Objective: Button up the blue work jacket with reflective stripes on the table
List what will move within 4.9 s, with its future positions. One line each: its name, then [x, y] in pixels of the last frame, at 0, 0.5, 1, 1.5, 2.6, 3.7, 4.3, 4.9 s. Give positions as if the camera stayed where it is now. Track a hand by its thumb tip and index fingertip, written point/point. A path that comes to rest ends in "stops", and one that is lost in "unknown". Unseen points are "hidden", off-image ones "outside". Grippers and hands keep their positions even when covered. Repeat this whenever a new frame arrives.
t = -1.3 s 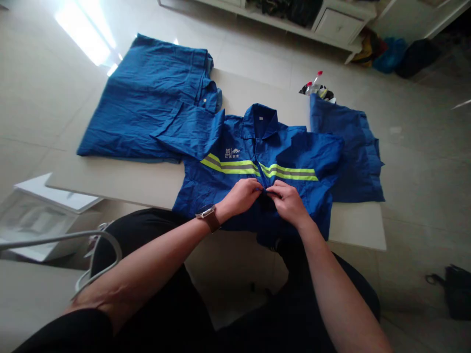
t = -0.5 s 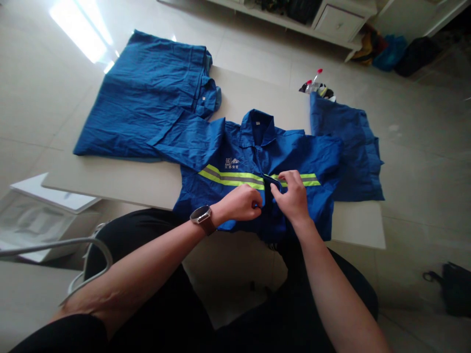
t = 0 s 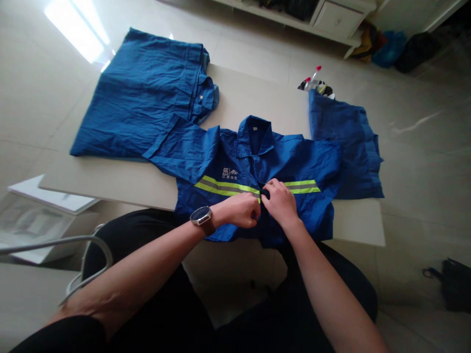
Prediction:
blue work jacket with reflective stripes: [257, 182] [256, 182] [256, 182] [260, 186] [253, 187] [257, 194] [258, 195] [260, 199]
left hand: [251, 220]/[255, 224] [264, 200]/[255, 190] [257, 189]/[258, 194] [249, 201]/[251, 202] [253, 213]/[256, 215] [252, 186]/[257, 185] [259, 199]/[266, 199] [205, 158]/[216, 150]
right hand: [264, 193]/[262, 194] [264, 191]/[264, 196] [269, 188]/[266, 192] [281, 188]/[285, 194] [264, 186]/[259, 180] [266, 186]/[262, 189] [273, 177]/[271, 180] [295, 172]/[296, 169]

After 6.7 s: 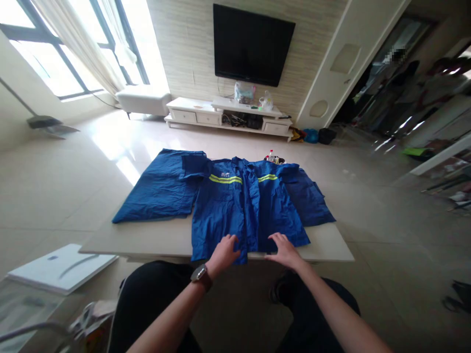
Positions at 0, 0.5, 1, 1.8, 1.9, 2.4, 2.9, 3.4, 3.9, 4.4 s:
left hand: [239, 252]/[239, 245] [237, 254]/[238, 261] [242, 230]/[241, 233] [251, 216]/[246, 217] [251, 217]/[247, 219] [249, 221]/[248, 219] [247, 221]/[247, 222] [246, 220]/[248, 218] [246, 219]/[247, 218] unknown
right hand: [267, 255]/[268, 239] [269, 241]/[264, 240] [270, 226]/[267, 227] [260, 209]/[260, 209] [259, 209]/[257, 209] [253, 216]/[253, 217] stops

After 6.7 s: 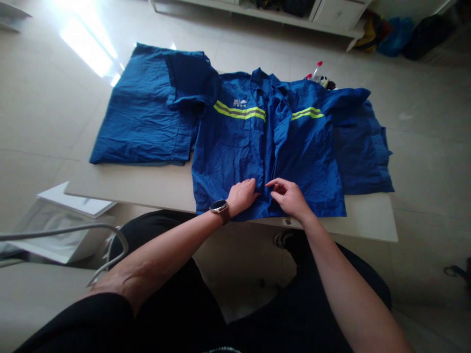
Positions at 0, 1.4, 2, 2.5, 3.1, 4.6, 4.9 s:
left hand: [260, 195]/[256, 188] [262, 190]/[263, 189] [263, 196]/[263, 196] [261, 196]/[261, 196] [265, 175]/[259, 176] [268, 180]/[264, 183] [268, 182]/[263, 183]
right hand: [272, 193]/[265, 188] [275, 195]/[272, 193] [284, 190]/[286, 189] [271, 186]/[277, 189] [284, 191]/[282, 183] [283, 187]/[287, 182] [287, 194]/[290, 189]

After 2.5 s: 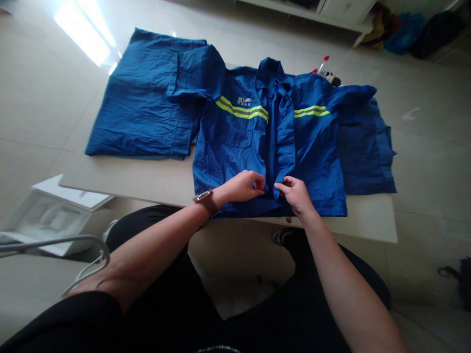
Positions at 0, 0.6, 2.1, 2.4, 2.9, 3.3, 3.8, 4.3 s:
left hand: [262, 193]/[262, 193] [268, 172]/[261, 173] [271, 178]/[266, 180] [271, 179]/[266, 181] [271, 182]/[269, 182] stops
right hand: [272, 183]/[279, 186] [286, 189]/[284, 181] [286, 185]/[290, 179] [290, 192]/[292, 187] [282, 188]/[282, 183] [278, 187]/[276, 183] [275, 183]/[273, 184] [274, 183]/[272, 185]

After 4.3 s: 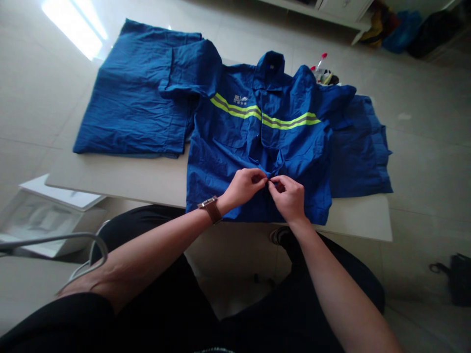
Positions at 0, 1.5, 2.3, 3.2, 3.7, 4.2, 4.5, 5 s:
blue work jacket with reflective stripes: [262, 144] [261, 144] [262, 144] [264, 145] [263, 149] [261, 158] stops
left hand: [266, 180]/[268, 182] [267, 175]/[264, 178] [265, 189]/[269, 183] [253, 183]/[260, 181] [256, 184]/[255, 190] [253, 183]/[252, 181] [248, 187]/[248, 185] [240, 184]/[239, 185]
right hand: [270, 182]/[268, 185] [271, 181]/[267, 182] [272, 176]/[275, 185] [292, 179]/[283, 180] [282, 179]/[281, 176] [273, 185]/[269, 186] [272, 185]/[267, 185] [275, 186]/[270, 184]

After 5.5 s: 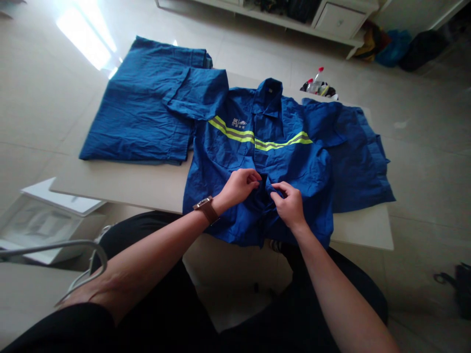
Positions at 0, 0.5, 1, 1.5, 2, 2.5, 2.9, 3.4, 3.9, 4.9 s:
blue work jacket with reflective stripes: [261, 165] [261, 165] [261, 165] [260, 165] [261, 166] [261, 167] [261, 166] [261, 167] [261, 167] [257, 176]
left hand: [258, 184]/[261, 182] [261, 186]/[265, 185] [260, 187]/[265, 187] [265, 188]/[265, 187] [263, 191]/[265, 187] [259, 193]/[261, 190] [255, 195]/[261, 187] [248, 183]/[254, 174] [249, 185]/[242, 175] [240, 187]/[240, 188]
right hand: [272, 191]/[268, 190] [273, 185]/[265, 188] [268, 189]/[265, 187] [268, 188]/[265, 190] [269, 184]/[270, 189] [282, 187]/[283, 174] [282, 186]/[278, 182] [275, 188]/[265, 183] [270, 187]/[264, 184] [267, 195]/[260, 195]

